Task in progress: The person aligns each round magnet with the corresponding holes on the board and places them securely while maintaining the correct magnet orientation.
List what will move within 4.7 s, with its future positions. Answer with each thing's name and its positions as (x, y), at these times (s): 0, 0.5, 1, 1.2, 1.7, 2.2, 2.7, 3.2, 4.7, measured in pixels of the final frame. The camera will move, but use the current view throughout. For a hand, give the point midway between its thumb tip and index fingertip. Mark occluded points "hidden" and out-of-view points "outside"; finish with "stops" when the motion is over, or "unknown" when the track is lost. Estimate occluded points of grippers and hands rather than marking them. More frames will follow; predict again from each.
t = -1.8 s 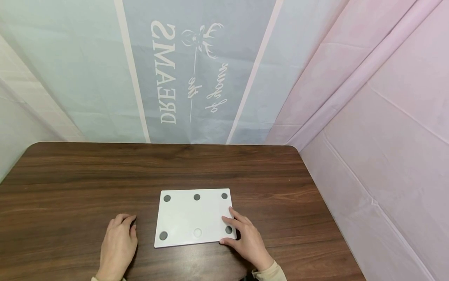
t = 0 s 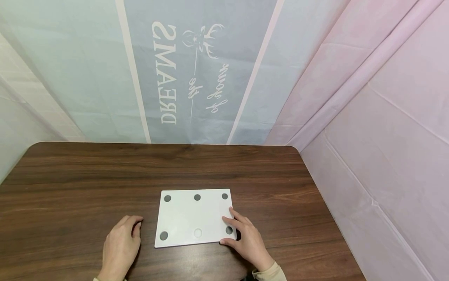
round dark gray magnet: (138, 222) (140, 224) (146, 223) (150, 223) (158, 222) (165, 224) (172, 225) (179, 226) (196, 231)
left hand: (141, 224) (143, 226) (149, 225) (152, 225) (160, 225) (167, 227) (174, 228) (181, 229) (201, 235)

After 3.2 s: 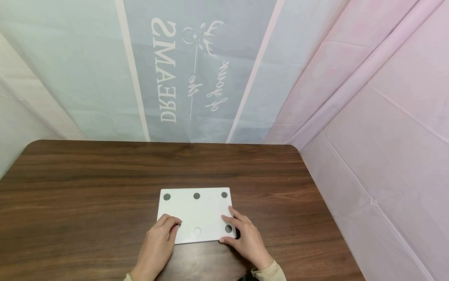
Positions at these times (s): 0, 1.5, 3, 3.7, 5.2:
round dark gray magnet: (178, 225) (195, 230) hidden (199, 232) hidden
left hand: (180, 228) (200, 233) stops

